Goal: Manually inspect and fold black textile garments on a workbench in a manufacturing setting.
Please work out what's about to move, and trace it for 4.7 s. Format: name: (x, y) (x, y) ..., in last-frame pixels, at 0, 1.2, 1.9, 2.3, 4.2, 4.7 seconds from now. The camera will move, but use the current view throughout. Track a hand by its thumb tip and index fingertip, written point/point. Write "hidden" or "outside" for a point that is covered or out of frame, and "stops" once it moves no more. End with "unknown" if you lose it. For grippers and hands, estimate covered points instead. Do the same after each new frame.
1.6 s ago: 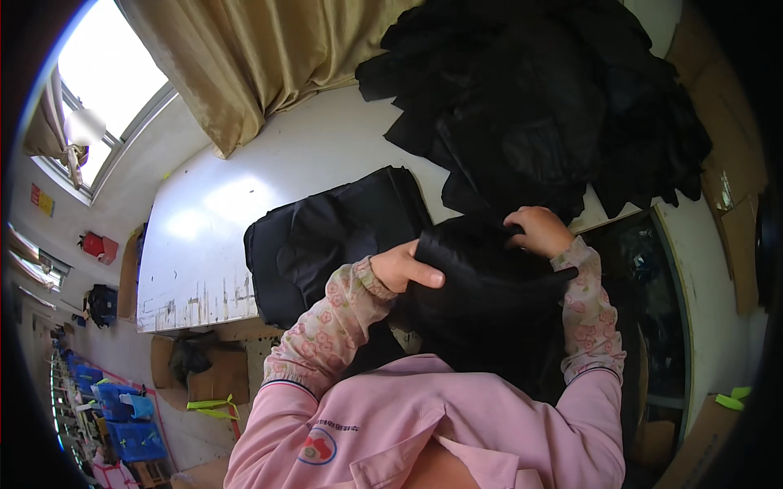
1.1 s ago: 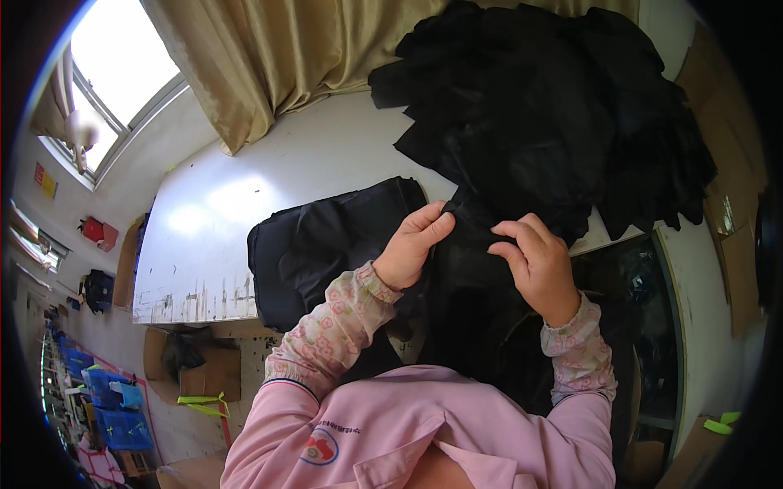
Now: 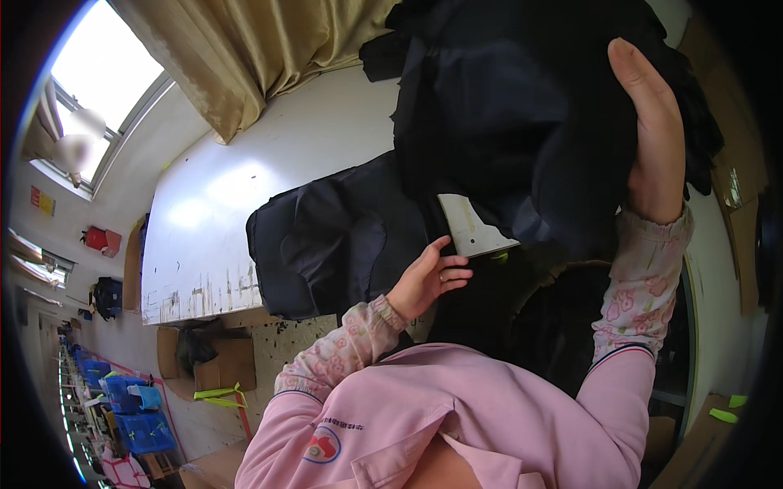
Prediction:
black fabric garment: (514, 128) (476, 206) (268, 180) (338, 208) (335, 236) (335, 236)
black fabric garment: hidden hidden hidden (535, 102) (403, 80) (435, 153)
left hand: (438, 249)/(454, 239) (340, 183)/(365, 190) (322, 223)/(330, 217) (241, 235)/(241, 228) (286, 58)/(293, 35) (415, 112)/(346, 61)
right hand: (619, 48)/(592, 43) (600, 109)/(592, 117) (148, 43)/outside (408, 164)/(410, 129) (499, 167)/(496, 140) (451, 129)/(445, 100)

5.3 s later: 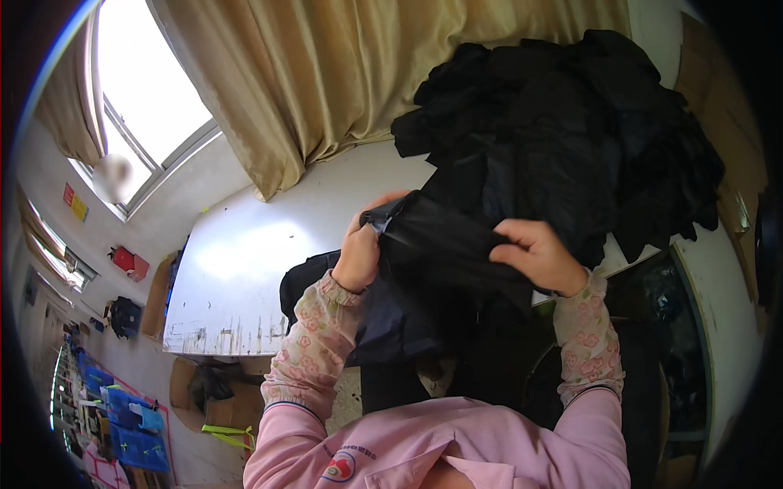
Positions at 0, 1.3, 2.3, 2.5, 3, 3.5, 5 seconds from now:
black fabric garment: (447, 269) (482, 299) (512, 217) (511, 233) (517, 216) (507, 291) (374, 274)
left hand: (395, 218)/(417, 204) (387, 188)/(413, 195) (490, 273)/(495, 280) (501, 264)/(506, 273) (505, 282)/(510, 278) (444, 267)/(481, 285) (267, 288)/(271, 285)
right hand: (495, 248)/(493, 247) (506, 265)/(520, 247) (556, 151)/(544, 152) (522, 208)/(528, 209) (572, 147)/(550, 159) (547, 226)/(553, 224) (430, 254)/(432, 218)

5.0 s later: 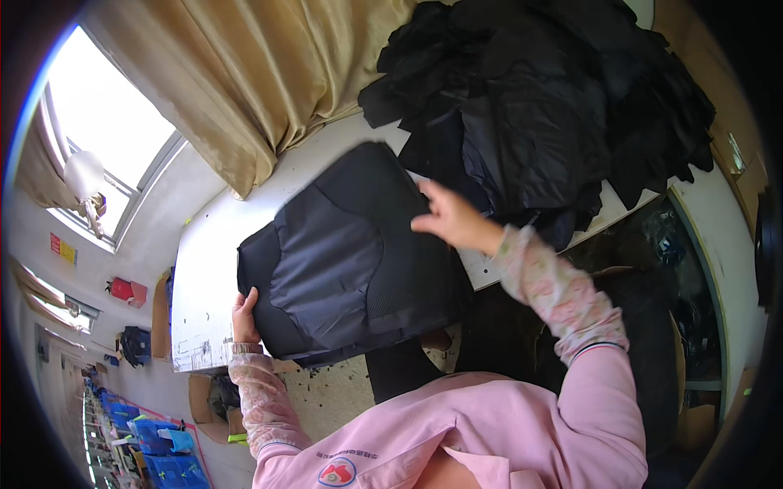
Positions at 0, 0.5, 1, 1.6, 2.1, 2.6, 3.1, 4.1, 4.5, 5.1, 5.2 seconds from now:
black fabric garment: (349, 263) (338, 277) stops
black fabric garment: (526, 147) (526, 147) (526, 147) (502, 141) (500, 197) (495, 188) (495, 235) (527, 244) (495, 224) (488, 228) (478, 233)
left hand: (254, 293)/(257, 289) (420, 308)/(406, 270) (436, 313)/(424, 273) (446, 285)/(431, 242) (484, 218)/(485, 204) (467, 224)/(495, 197) (492, 241)/(482, 170) (459, 252)/(465, 214) (458, 202)/(454, 171) (395, 165)/(414, 162) (401, 155)/(420, 166)
right hand: (408, 228)/(405, 189) (416, 266)/(421, 243) (384, 184)/(395, 190) (502, 192)/(498, 184) (463, 309)/(459, 300) (526, 229)/(517, 215) (498, 229)/(486, 208) (528, 149)/(527, 126) (492, 209)/(490, 183) (531, 190)/(543, 172) (524, 199)/(532, 180)

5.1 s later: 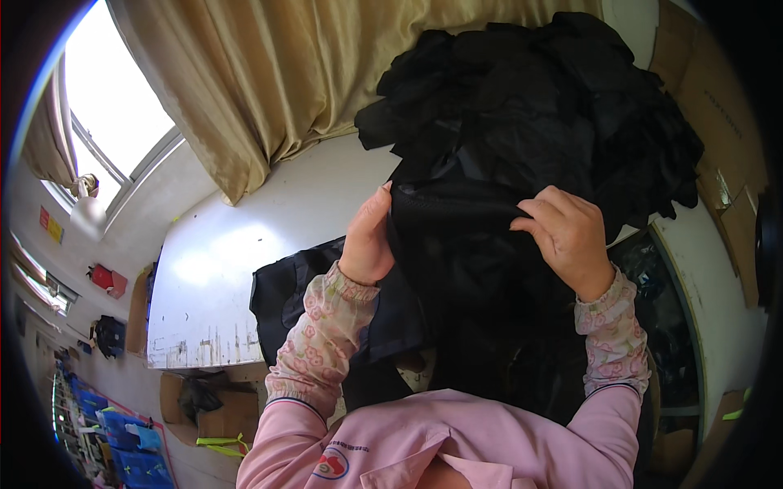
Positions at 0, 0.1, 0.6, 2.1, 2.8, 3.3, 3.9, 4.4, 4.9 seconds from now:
black fabric garment: (471, 257) (445, 272) (541, 250) (457, 238) (343, 212) (330, 300) (335, 289) stops
left hand: (391, 190)/(409, 189) (397, 181)/(413, 193) (439, 350)/(453, 329) (399, 250)/(412, 252) (275, 266)/(286, 257) (270, 330)/(257, 325) (412, 351)/(406, 309) (408, 350)/(401, 307) (415, 298)/(421, 287)
right hand: (515, 225)/(528, 209) (507, 233)/(516, 216) (580, 128)/(576, 142) (388, 37)/(380, 76) (271, 20)/(260, 59) (409, 293)/(420, 273) (390, 217)/(396, 216) (480, 206)/(492, 181) (492, 211)/(497, 210)

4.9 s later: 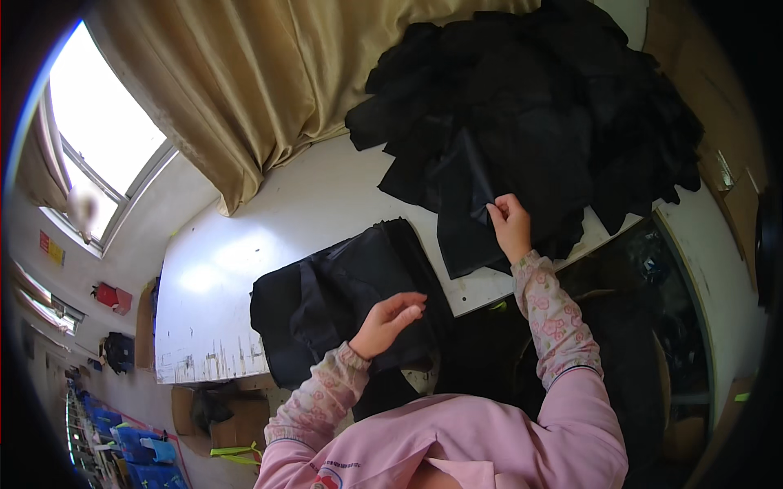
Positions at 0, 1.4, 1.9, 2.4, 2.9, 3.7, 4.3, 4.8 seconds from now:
black fabric garment: (489, 196) (467, 272) (481, 317) (439, 296) (438, 293) (499, 203) (445, 241) (451, 275)
left hand: (414, 306)/(421, 293) (428, 262)/(427, 252) (380, 338)/(440, 317) (367, 281)/(412, 245) (393, 229)/(437, 224) (453, 349)/(431, 299) (402, 266)/(433, 259) (339, 267)/(370, 261)
right hand: (490, 209)/(496, 207) (523, 227)/(518, 207) (522, 235)/(508, 204) (524, 224)/(516, 220) (475, 250)/(475, 223) (530, 100)/(519, 106) (484, 195)/(492, 190) (544, 197)/(544, 195)

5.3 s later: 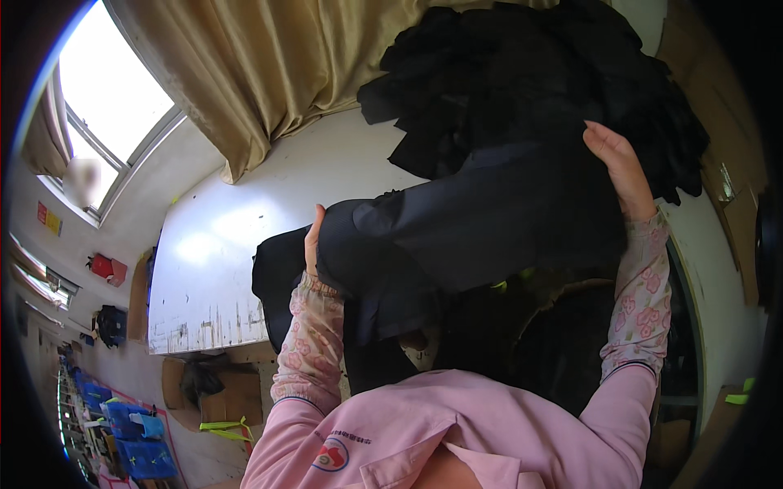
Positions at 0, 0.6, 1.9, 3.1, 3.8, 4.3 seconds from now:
black fabric garment: (465, 226) (306, 257) (357, 260) stops
black fabric garment: hidden hidden (522, 155) (501, 206) (497, 199) (495, 234)
left hand: (324, 207)/(357, 206) (376, 237)/(383, 231) (420, 315)/(414, 272) (455, 228)/(455, 220) (453, 248)/(452, 249) (519, 299)/(477, 188)
right hand: (588, 131)/(580, 122) (188, 134)/(213, 132) (460, 219)/(467, 198) (535, 190)/(553, 154) (511, 205)/(515, 154) (500, 196)/(506, 180)

